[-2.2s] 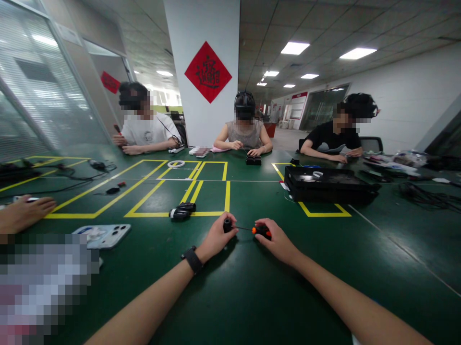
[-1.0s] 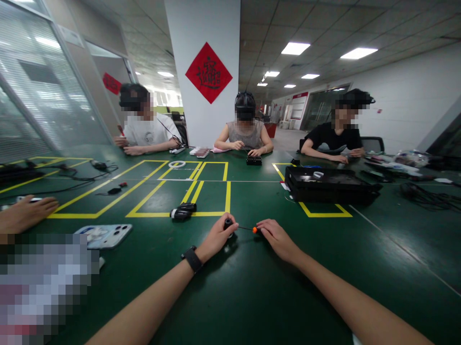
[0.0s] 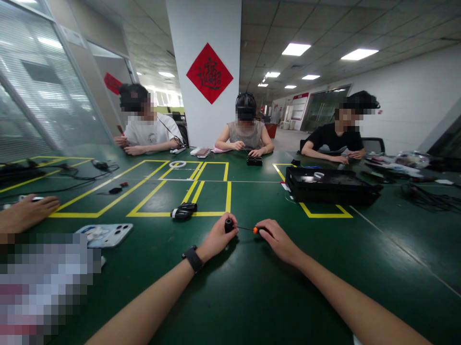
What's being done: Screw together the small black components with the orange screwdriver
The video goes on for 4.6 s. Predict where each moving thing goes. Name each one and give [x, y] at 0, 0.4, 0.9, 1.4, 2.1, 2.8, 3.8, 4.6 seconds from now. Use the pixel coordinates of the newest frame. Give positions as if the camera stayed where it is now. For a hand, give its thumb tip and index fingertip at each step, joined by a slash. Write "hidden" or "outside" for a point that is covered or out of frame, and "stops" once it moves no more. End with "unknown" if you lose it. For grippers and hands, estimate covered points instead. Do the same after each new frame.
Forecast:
orange and black screwdriver: [257, 230] [257, 230] [257, 230] [259, 231] [259, 230] [272, 234] [267, 246] [267, 247]
small black component with white band: [229, 227] [229, 227] [229, 227] [229, 227] [229, 227] [234, 236] [231, 232] [232, 232]
left hand: [237, 230]/[237, 224] [237, 230]/[238, 224] [238, 230]/[237, 224] [238, 230]/[237, 224] [238, 230]/[237, 224] [249, 238]/[242, 231] [245, 235]/[238, 226] [245, 236]/[239, 227]
right hand: [261, 232]/[257, 228] [262, 230]/[257, 227] [262, 233]/[257, 231] [261, 236]/[258, 227] [261, 234]/[257, 228] [269, 228]/[262, 231] [262, 248]/[260, 244] [263, 249]/[258, 245]

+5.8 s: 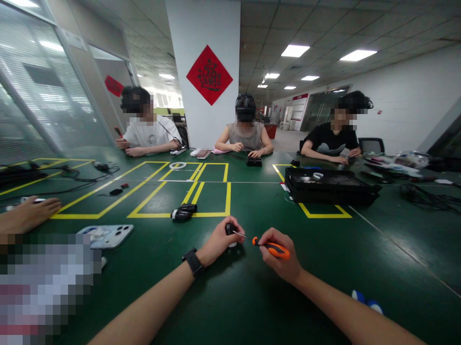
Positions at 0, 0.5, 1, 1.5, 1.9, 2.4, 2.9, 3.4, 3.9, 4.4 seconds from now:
orange and black screwdriver: [265, 246] [263, 248] [267, 244] [266, 242] [266, 244] [266, 243] [268, 239] [255, 231] stops
left hand: [244, 237]/[238, 226] [244, 235]/[238, 226] [244, 235]/[238, 226] [244, 234]/[238, 226] [244, 236]/[238, 227] [245, 235]/[239, 226] [244, 234]/[239, 226] [234, 227]/[231, 223] [236, 230]/[234, 227] [236, 231]/[236, 225]
right hand: [262, 248]/[261, 246] [261, 252]/[256, 249] [265, 247]/[262, 245] [264, 244]/[262, 244] [265, 245]/[262, 244] [265, 243]/[261, 240] [266, 240]/[263, 238] [260, 236]/[255, 225] [259, 238]/[254, 230] [259, 238]/[255, 231]

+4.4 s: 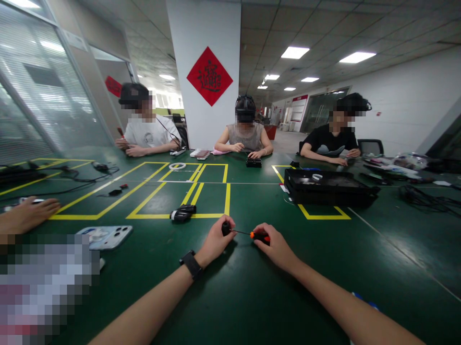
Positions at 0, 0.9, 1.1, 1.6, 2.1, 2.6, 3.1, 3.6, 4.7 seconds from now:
orange and black screwdriver: [255, 236] [256, 234] [256, 234] [258, 235] [259, 240] [259, 246] stops
small black component with white band: [226, 230] [225, 229] [225, 229] [232, 239] [241, 247] [272, 221] [267, 222] [297, 215] [360, 219]
left hand: [235, 232]/[235, 227] [234, 230]/[233, 225] [235, 229]/[233, 224] [233, 240]/[241, 235] [244, 251]/[248, 216] [232, 239]/[228, 237] [228, 236]/[221, 236] [228, 235]/[224, 237] [245, 238]/[240, 237]
right hand: [257, 239]/[254, 232] [259, 238]/[255, 234] [260, 237]/[256, 233] [261, 237]/[259, 235] [242, 251]/[238, 240] [279, 217]/[280, 223] [267, 211]/[272, 206] [300, 218]/[300, 211] [247, 242]/[244, 242]

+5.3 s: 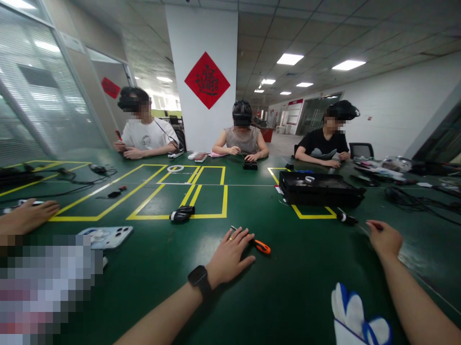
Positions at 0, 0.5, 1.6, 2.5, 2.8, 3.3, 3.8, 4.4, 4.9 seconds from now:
orange and black screwdriver: [256, 243] [256, 243] [256, 243] [256, 243] [248, 233] [258, 220] [256, 229] [242, 247] [242, 247]
small black component with white band: [179, 217] [179, 217] [179, 217] [214, 231] [226, 227] stops
left hand: [254, 259]/[255, 236] [253, 257]/[255, 235] [248, 251]/[251, 230] [217, 233]/[212, 229] [232, 227]/[226, 222] [232, 224]/[228, 220] [235, 227]/[235, 217] unknown
right hand: [368, 223]/[366, 222] [356, 219]/[354, 217] [339, 217]/[348, 213] [301, 223]/[298, 220] [252, 240]/[251, 231] [264, 219]/[264, 221] [257, 227]/[258, 228] [199, 239]/[190, 228] [104, 274]/[76, 264]

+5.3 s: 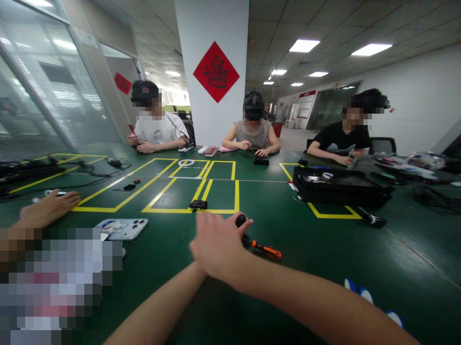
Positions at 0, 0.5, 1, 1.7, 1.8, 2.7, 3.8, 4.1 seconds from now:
orange and black screwdriver: [260, 246] [260, 237] [266, 224] [275, 227] [274, 229] [274, 231] stops
small black component with white band: [241, 222] [235, 215] [237, 217] [243, 222] [241, 222] [241, 221] [240, 226] [241, 228]
left hand: [250, 219]/[248, 225] [244, 213]/[243, 215] [239, 213]/[239, 209] [252, 227]/[249, 220] [252, 226]/[248, 220] [251, 224]/[248, 219] [241, 212]/[247, 221] [241, 213]/[248, 222]
right hand: [195, 241]/[198, 222] [265, 241]/[265, 247] [269, 224]/[267, 225] [274, 225]/[272, 224] [272, 228]/[269, 227] [273, 231]/[269, 227] [274, 228]/[269, 226] [271, 233]/[269, 230]

